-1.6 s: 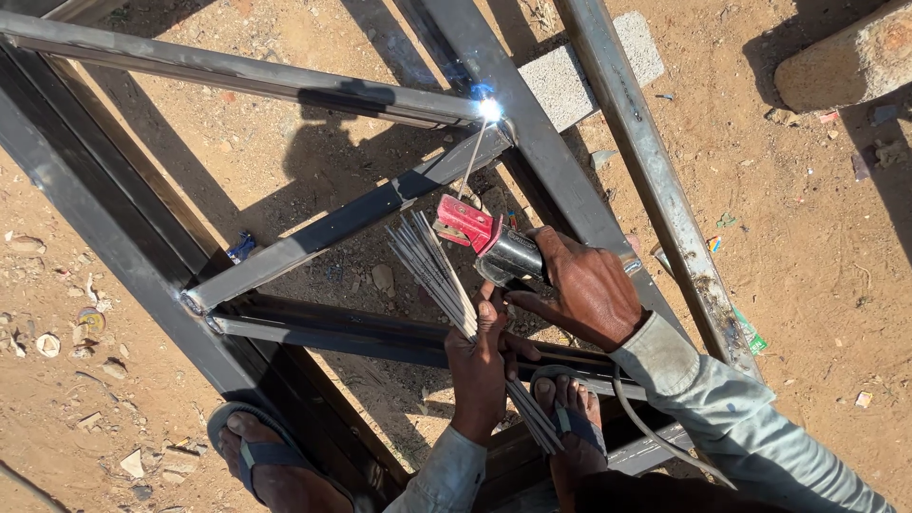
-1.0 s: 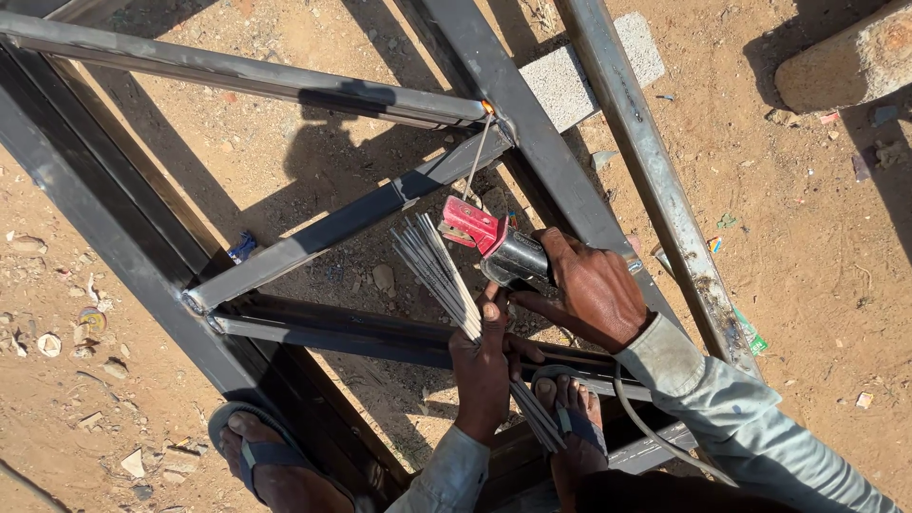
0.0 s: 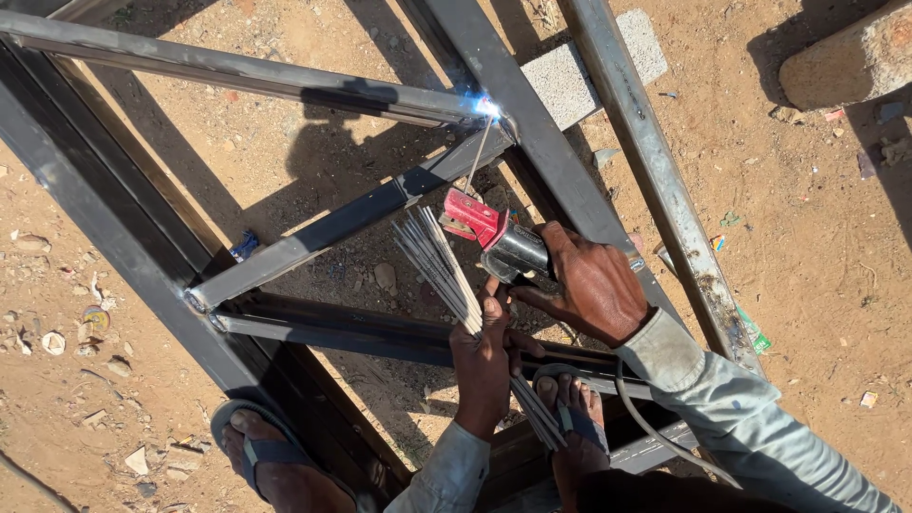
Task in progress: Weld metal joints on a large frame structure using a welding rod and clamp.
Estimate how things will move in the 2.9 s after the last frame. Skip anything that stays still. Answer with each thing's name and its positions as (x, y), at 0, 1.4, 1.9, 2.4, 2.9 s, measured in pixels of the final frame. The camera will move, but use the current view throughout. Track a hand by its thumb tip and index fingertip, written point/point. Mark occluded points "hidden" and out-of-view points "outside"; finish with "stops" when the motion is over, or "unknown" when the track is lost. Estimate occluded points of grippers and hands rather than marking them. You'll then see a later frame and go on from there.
right hand: (517, 294)/(548, 239) (510, 291)/(535, 230) (515, 262)/(536, 231) (513, 259)/(533, 225) (509, 257)/(533, 227)

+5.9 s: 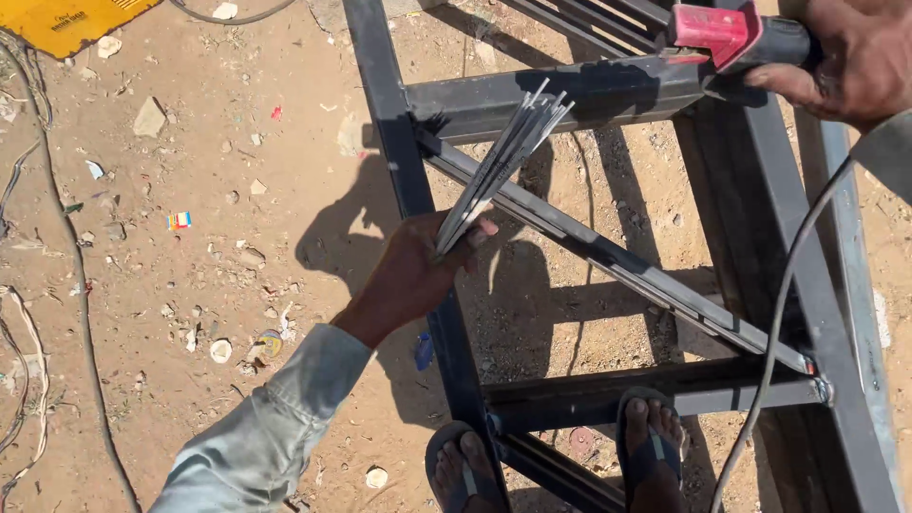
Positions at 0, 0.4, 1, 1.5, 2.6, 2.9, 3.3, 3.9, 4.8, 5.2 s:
red and black electrode holder with welding rod: (755, 40) (631, 191) (515, 219) (559, 230) (554, 241) (552, 230) (510, 199) (492, 170) (484, 168) (484, 165)
bundle of grey welding rods: (477, 192) (486, 264) (469, 266) (420, 235) (438, 247) (454, 254) (480, 250) (468, 223) stops
left hand: (485, 241)/(493, 244) (492, 279)/(484, 288) (466, 284)/(481, 250) (439, 249)/(445, 238) (455, 260)/(462, 247) (464, 270)/(471, 250) (466, 273)/(466, 226) (454, 252)/(448, 208) (454, 244)/(448, 205) (458, 239)/(448, 205)
right hand: (757, 90)/(782, 31) (665, 200)/(607, 205) (527, 223)/(498, 235) (566, 229)/(543, 242) (565, 249)/(543, 262) (561, 236)/(533, 252) (515, 213)/(501, 224) (503, 183)/(496, 207) (494, 182)/(482, 209) (493, 180)/(489, 204)

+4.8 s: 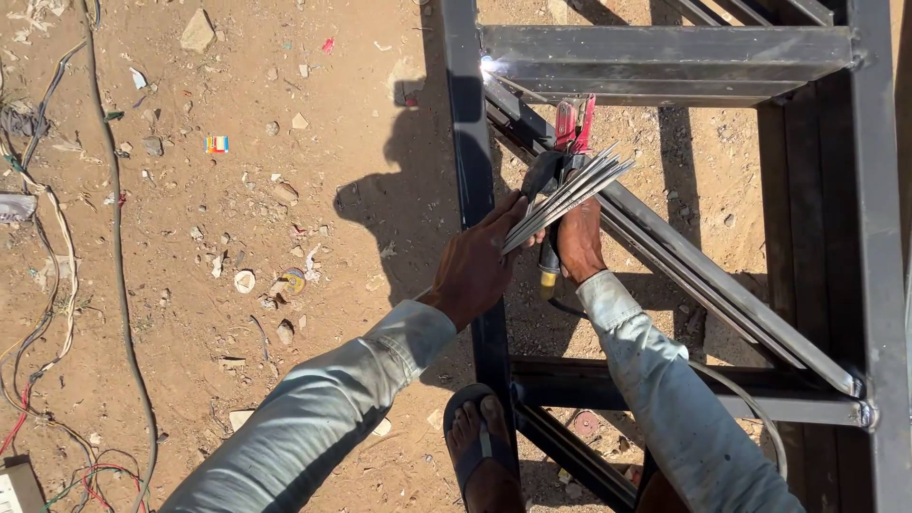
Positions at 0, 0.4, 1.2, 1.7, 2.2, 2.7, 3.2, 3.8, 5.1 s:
right hand: (574, 180)/(549, 206) (570, 177)/(553, 201) (573, 174)/(556, 196) (576, 174)/(557, 203) (575, 175)/(554, 203) (573, 170)/(553, 201) (564, 177)/(552, 196) (559, 204)/(555, 200) (554, 187)/(546, 212)

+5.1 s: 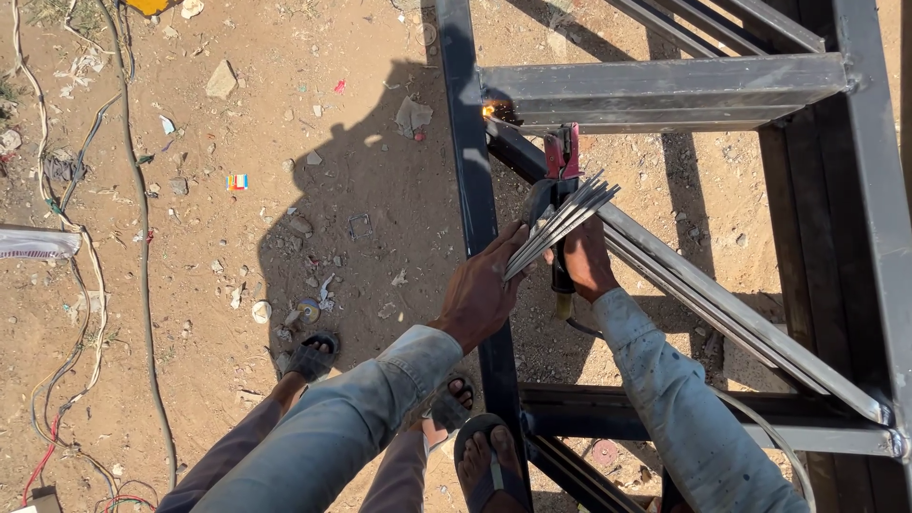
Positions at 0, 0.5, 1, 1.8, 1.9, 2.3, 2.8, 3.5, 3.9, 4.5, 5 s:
right hand: (559, 215)/(551, 239) (564, 218)/(557, 229) (570, 200)/(553, 225) (570, 199)/(552, 229) (570, 199)/(553, 229) (569, 201)/(554, 229) (570, 203)/(555, 228) (568, 207)/(552, 237) stops

